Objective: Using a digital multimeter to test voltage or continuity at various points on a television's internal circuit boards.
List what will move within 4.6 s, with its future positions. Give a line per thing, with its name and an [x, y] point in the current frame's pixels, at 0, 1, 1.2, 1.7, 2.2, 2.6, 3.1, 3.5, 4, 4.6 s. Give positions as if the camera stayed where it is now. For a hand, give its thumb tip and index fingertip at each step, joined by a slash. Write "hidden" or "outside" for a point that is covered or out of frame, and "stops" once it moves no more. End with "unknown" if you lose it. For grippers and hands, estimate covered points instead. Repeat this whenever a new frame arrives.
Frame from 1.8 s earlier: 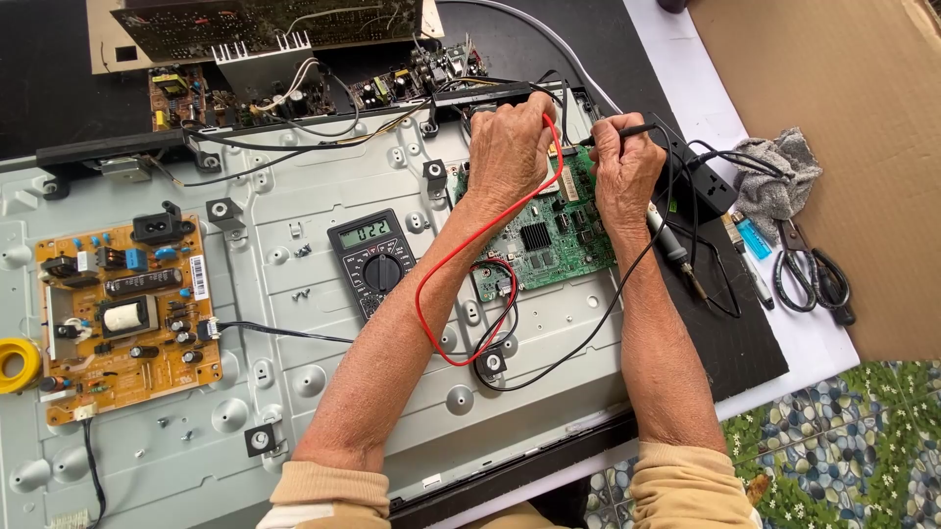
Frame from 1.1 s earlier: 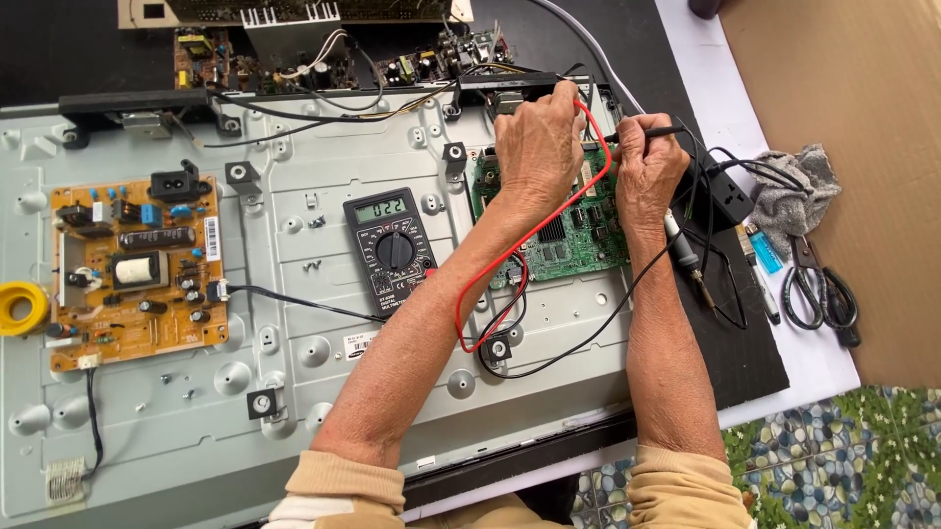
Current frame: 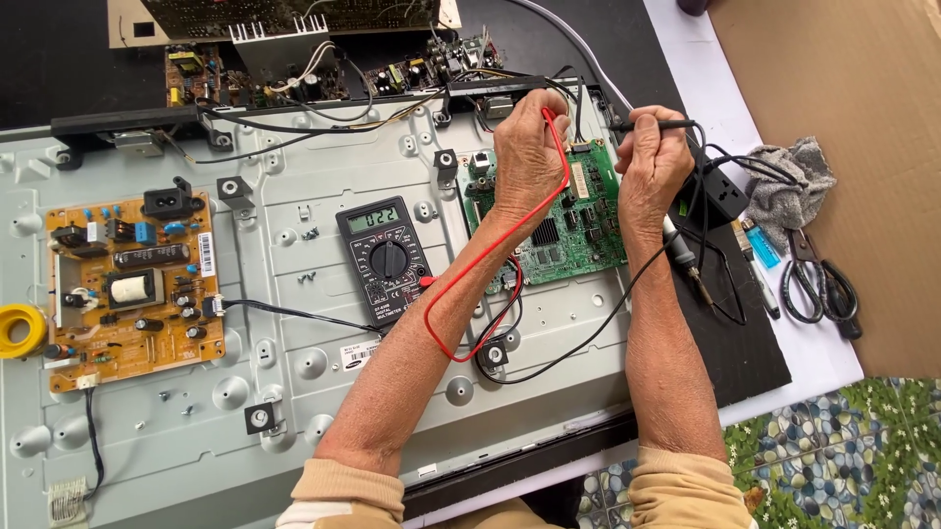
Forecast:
black multimeter probe: [650, 125] [626, 131] [626, 131] [626, 131] [625, 132] [631, 129] [627, 130] [625, 131] [625, 130] [612, 135]
right hand: [650, 116]/[634, 118] [619, 116]/[607, 127] [618, 116]/[607, 127] [618, 117]/[607, 126] [620, 117]/[608, 128] [628, 114]/[616, 125] [622, 118]/[610, 129] [618, 118]/[609, 128] [620, 117]/[609, 126] [604, 124]/[594, 130]

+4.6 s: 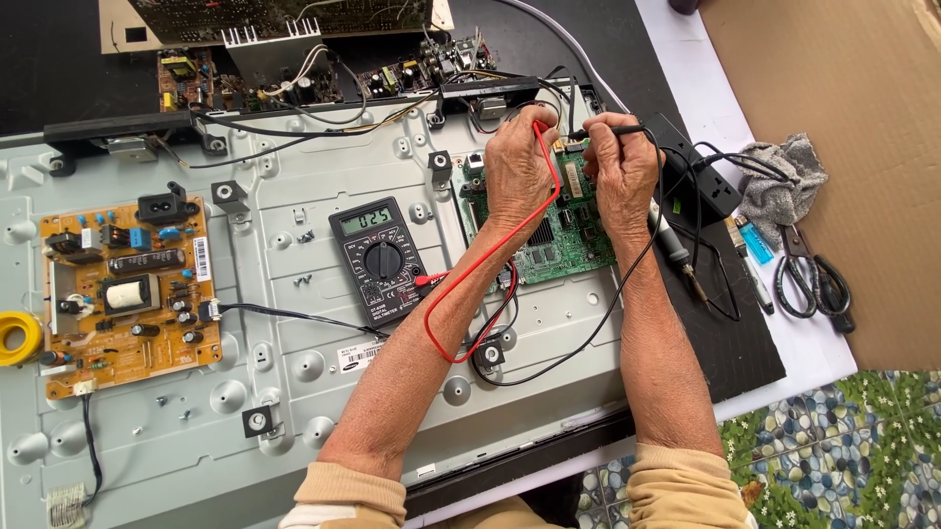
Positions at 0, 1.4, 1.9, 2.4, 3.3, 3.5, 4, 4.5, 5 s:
right hand: [597, 122]/[587, 128] [590, 123]/[582, 130] [593, 125]/[583, 131] [616, 116]/[605, 126] [611, 116]/[599, 125] stops

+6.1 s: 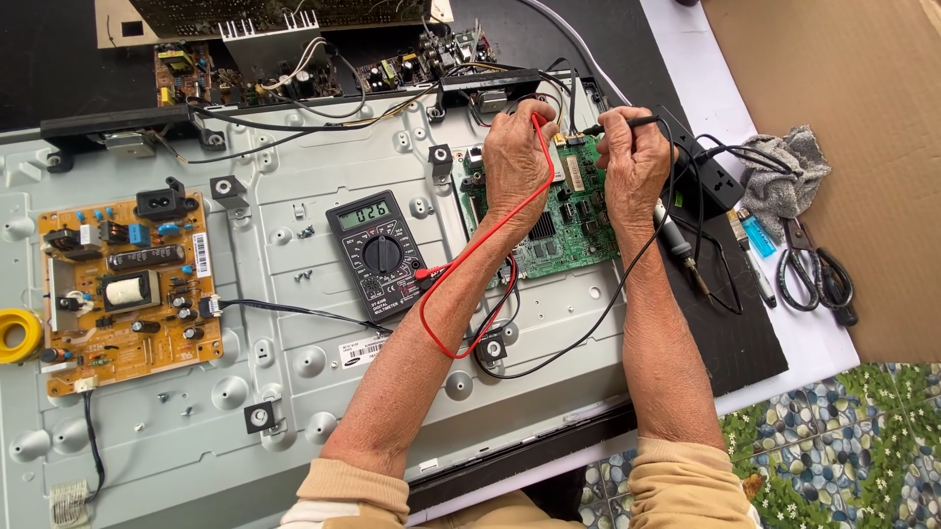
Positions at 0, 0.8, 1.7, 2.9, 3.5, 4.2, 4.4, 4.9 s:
black multimeter probe: [620, 125] [616, 127] [599, 129] [606, 126] [624, 124] stops
right hand: [612, 111]/[602, 120] [608, 112]/[598, 122] [589, 118]/[580, 124] [601, 114]/[592, 122] [615, 109]/[607, 118] [617, 109]/[608, 120] [612, 111]/[605, 121] [609, 112]/[600, 123]

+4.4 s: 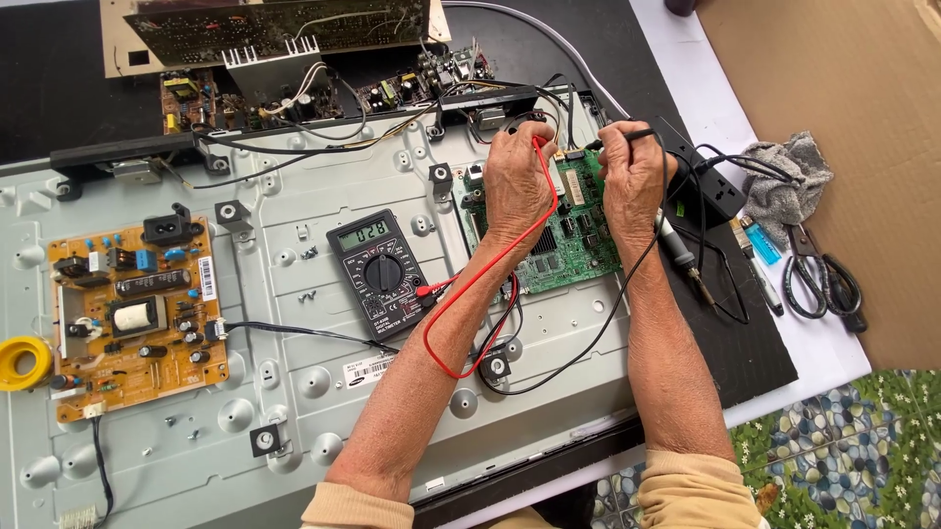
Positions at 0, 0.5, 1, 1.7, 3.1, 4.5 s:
black multimeter probe: [619, 140] [619, 141] [618, 141] [618, 140] [616, 141] [664, 132]
right hand: [609, 127]/[603, 136] [607, 127]/[598, 138] [608, 127]/[600, 139] [609, 126]/[601, 136] [605, 125]/[598, 136] [661, 119]/[644, 125]

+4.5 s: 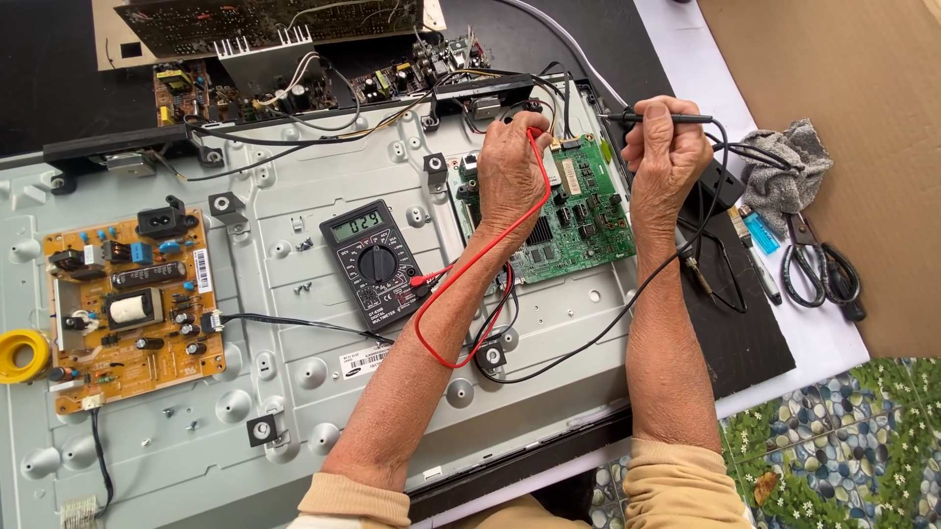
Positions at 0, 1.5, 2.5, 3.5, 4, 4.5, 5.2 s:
red multimeter probe: [532, 134] [532, 134] [534, 135] [553, 90] [575, 117] [323, 319] [376, 416]
black multimeter probe: [660, 118] [701, 115] [613, 128] [677, 112] [725, 213] [691, 322] [556, 314]
left hand: [547, 134]/[546, 133] [549, 134]/[545, 134] [555, 136]/[547, 133] [582, 93]/[571, 83] [551, 119]/[564, 139] [358, 322]/[357, 312] [384, 417]/[390, 403]
right hand: [658, 105]/[641, 111] [705, 106]/[693, 98] [599, 116]/[592, 127] [690, 103]/[672, 100] [739, 203]/[717, 206] [685, 312]/[672, 303] [546, 308]/[533, 299]

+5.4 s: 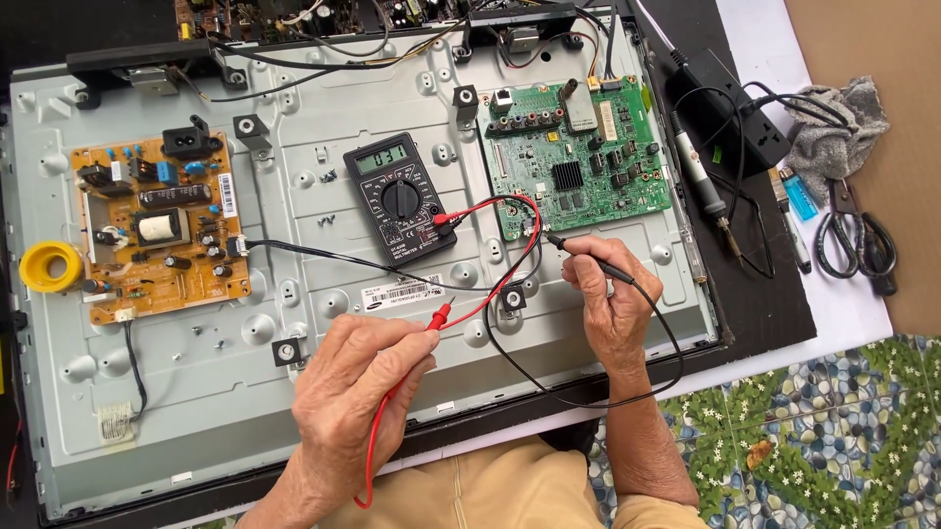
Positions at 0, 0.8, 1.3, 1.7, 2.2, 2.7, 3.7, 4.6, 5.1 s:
red multimeter probe: [421, 345] [166, 347] [206, 297] [216, 296] [221, 294] [221, 291] [482, 398] [464, 373] [450, 372]
black multimeter probe: [594, 262] [588, 262] [593, 259] [593, 264] [590, 262] [587, 264] [505, 375] [480, 360] [465, 359]
small green piece of tape: [647, 97] [647, 97] [647, 97] [647, 97] [647, 97] [647, 97] [647, 97] [649, 91] [741, 96]
left hand: [425, 348]/[432, 334] [172, 355]/[154, 348] [220, 286]/[213, 279] [231, 284]/[225, 275] [237, 282]/[230, 277] [237, 277]/[223, 269] [489, 406]/[509, 401] [459, 381]/[477, 372] [441, 379]/[463, 371]
right hand: [585, 256]/[571, 247] [585, 256]/[572, 247] [588, 251]/[574, 250] [586, 254]/[571, 252] [584, 254]/[569, 252] [584, 260]/[569, 249] [529, 404]/[534, 398] [660, 107]/[648, 76] [753, 94]/[752, 91]

